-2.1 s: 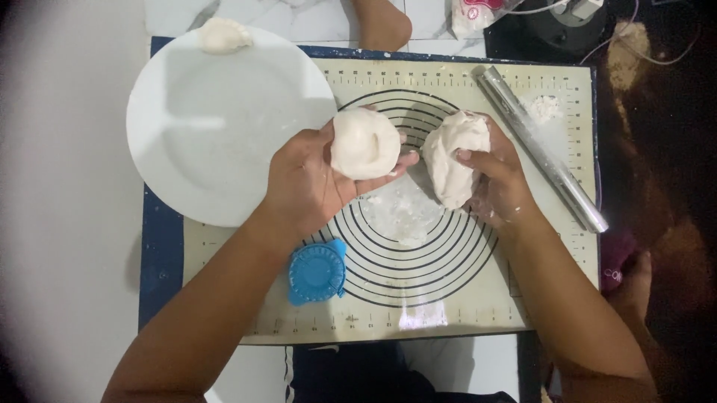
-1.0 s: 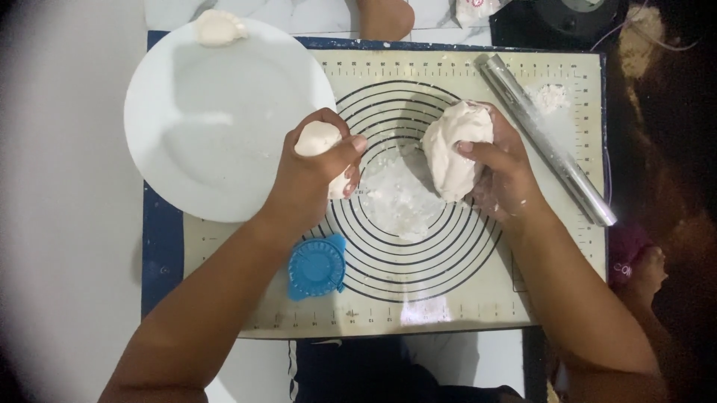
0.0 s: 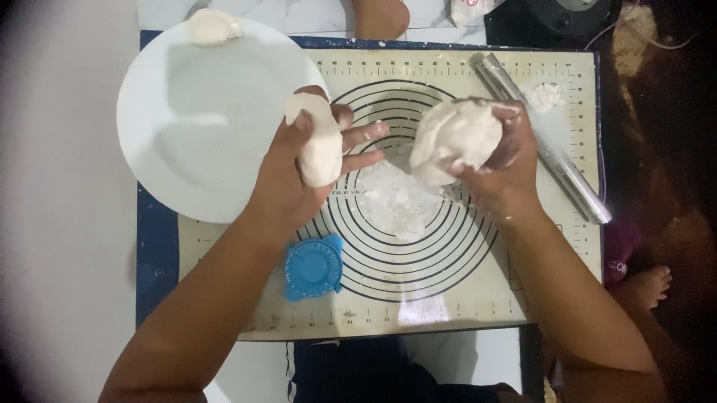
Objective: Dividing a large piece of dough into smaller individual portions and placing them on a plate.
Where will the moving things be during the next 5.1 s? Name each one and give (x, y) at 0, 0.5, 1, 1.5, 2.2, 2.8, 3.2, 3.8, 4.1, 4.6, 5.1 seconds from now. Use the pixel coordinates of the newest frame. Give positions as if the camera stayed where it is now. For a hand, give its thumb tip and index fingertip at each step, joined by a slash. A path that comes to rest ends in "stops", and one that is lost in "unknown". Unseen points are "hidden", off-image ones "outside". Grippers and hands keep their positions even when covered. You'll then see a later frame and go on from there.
smaller white dough lump: (316, 139) (317, 150) (329, 147) (320, 127) (320, 126) (348, 89) (393, 83) (382, 96) stops
larger white dough lump: (454, 139) (430, 168) (430, 180) (421, 179) (410, 175) (417, 168) (426, 164) (420, 172) (423, 189) (439, 221) (517, 163)
left hand: (306, 113)/(329, 118) (337, 119)/(332, 128) (344, 123)/(340, 123) (312, 109)/(319, 90) (318, 107)/(318, 86) (371, 107)/(367, 61) (384, 99)/(393, 61) (364, 124)/(364, 86) (339, 109)/(362, 90) (359, 121)/(356, 86) (364, 135)/(358, 78)
right hand: (449, 163)/(483, 111) (412, 206)/(433, 154) (433, 210)/(408, 169) (418, 205)/(403, 163) (396, 182)/(398, 162) (400, 176)/(407, 160) (410, 172)/(424, 164) (396, 190)/(400, 169) (432, 222)/(410, 171) (442, 261)/(410, 189) (521, 187)/(521, 126)

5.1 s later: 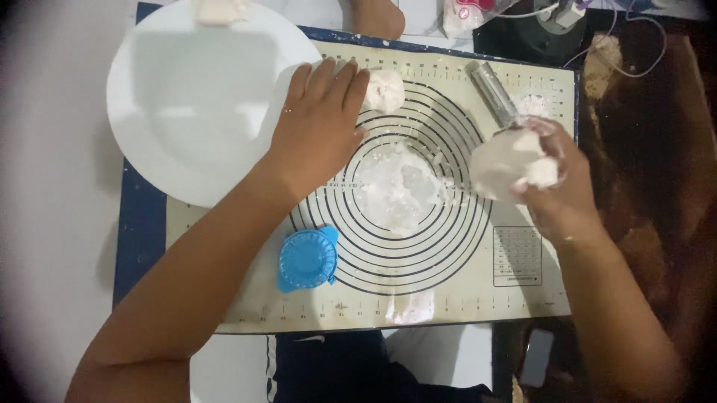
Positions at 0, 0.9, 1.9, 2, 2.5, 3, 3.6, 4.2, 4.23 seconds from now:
larger white dough lump: (512, 163) (438, 199) (416, 176) (406, 185) (406, 179) (419, 166) (420, 157) (421, 179) (421, 180)
right hand: (516, 185)/(516, 129) (417, 220)/(427, 182) (398, 217)/(403, 143) (390, 208)/(396, 157) (384, 187)/(399, 156) (403, 169)/(414, 148) (409, 156)/(422, 150) (438, 222)/(416, 162) (440, 222)/(418, 161)

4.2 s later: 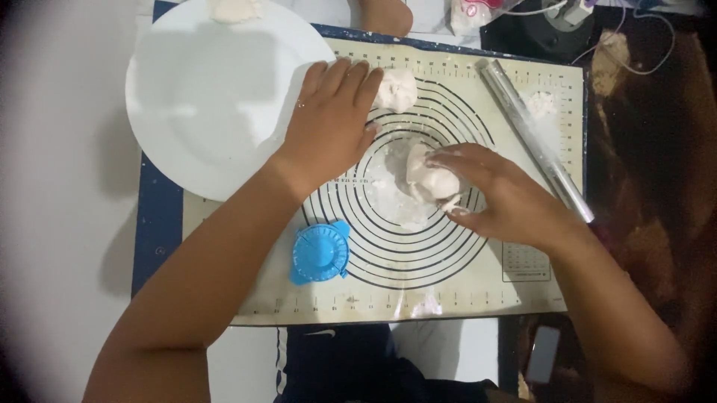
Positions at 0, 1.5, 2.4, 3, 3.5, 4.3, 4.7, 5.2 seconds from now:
larger white dough lump: (432, 176) (442, 198) (433, 152) (433, 169) (432, 176) (429, 178) (426, 188) (432, 191)
right hand: (450, 217)/(429, 157) (434, 240)/(437, 163) (414, 170)/(434, 104) (414, 174)/(435, 156) (419, 182)/(428, 136) (423, 204)/(414, 154) (412, 211)/(433, 133) (413, 226)/(450, 139)

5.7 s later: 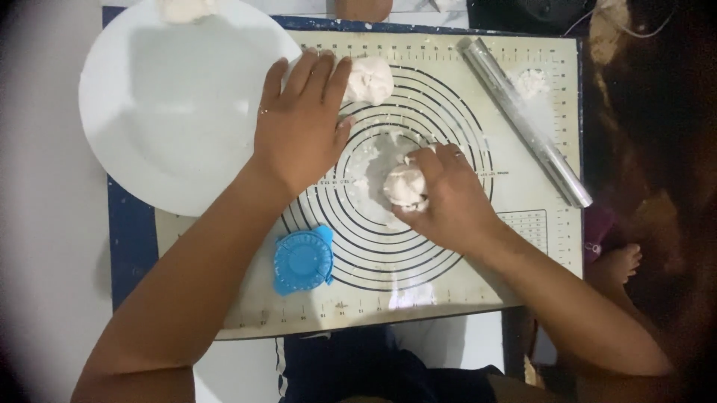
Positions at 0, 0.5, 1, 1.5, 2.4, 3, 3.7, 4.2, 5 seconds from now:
larger white dough lump: (406, 186) (412, 179) (457, 137) (398, 174) (395, 180) (404, 161) (414, 182) (458, 158) (393, 178)
right hand: (392, 210)/(408, 163) (393, 192)/(411, 162) (454, 126)/(453, 107) (417, 208)/(401, 136) (380, 191)/(385, 167) (397, 179)/(393, 156) (423, 164)/(417, 171) (474, 115)/(460, 128) (387, 204)/(375, 151)

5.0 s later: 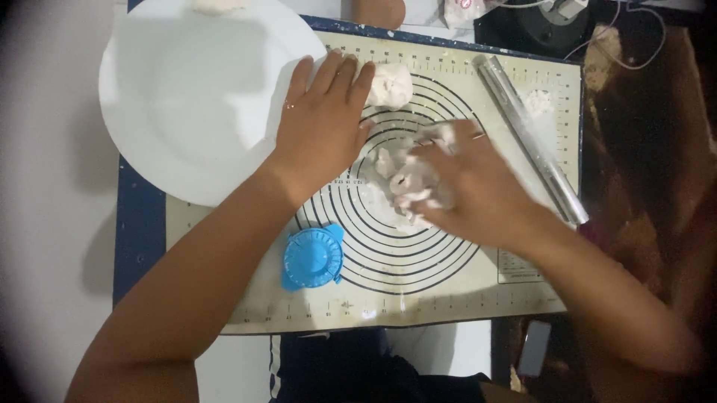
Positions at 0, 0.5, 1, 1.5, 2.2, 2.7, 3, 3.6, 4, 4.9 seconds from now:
larger white dough lump: (412, 182) (394, 185) (386, 168) (392, 165) (412, 187) (415, 179) (448, 152) (435, 154) (417, 180) (397, 185)
left hand: (373, 122)/(368, 66) (368, 122)/(369, 69) (364, 115)/(369, 65) (357, 110)/(368, 65) (367, 118)/(371, 68) stops
right hand: (404, 207)/(397, 155) (375, 184)/(393, 173) (368, 164)/(387, 163) (379, 155)/(384, 158) (410, 238)/(398, 143) (409, 209)/(402, 161) (461, 174)/(443, 130) (442, 171)/(458, 126) (460, 198)/(424, 139) (372, 187)/(384, 158)

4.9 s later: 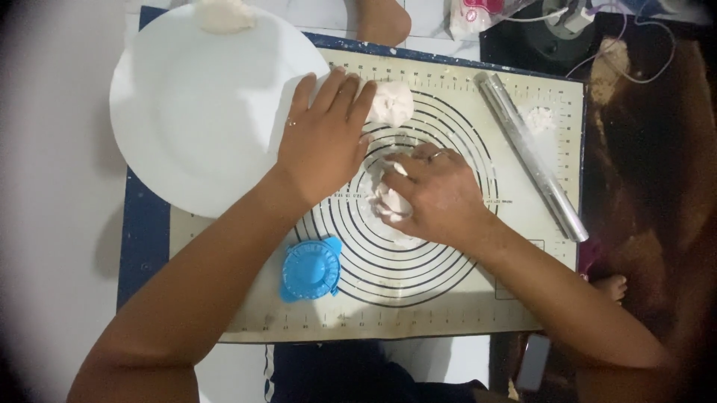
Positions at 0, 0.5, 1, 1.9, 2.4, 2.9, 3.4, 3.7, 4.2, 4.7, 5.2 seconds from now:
larger white dough lump: (395, 199) (396, 203) (397, 205) (443, 191) (438, 235) (454, 222) (481, 200) (422, 204) (481, 186) (414, 179) (465, 150)
left hand: (371, 136)/(371, 84) (370, 134)/(371, 85) (374, 120)/(374, 65) (373, 116)/(368, 79) (374, 117)/(368, 87) stops
right hand: (371, 201)/(383, 173) (377, 217)/(380, 187) (377, 205)/(385, 187) (436, 205)/(460, 163) (431, 278)/(419, 210) (435, 240)/(437, 203) (476, 200)/(481, 176) (399, 220)/(413, 182) (491, 175)/(487, 158) (417, 183)/(402, 160) (478, 127)/(467, 120)

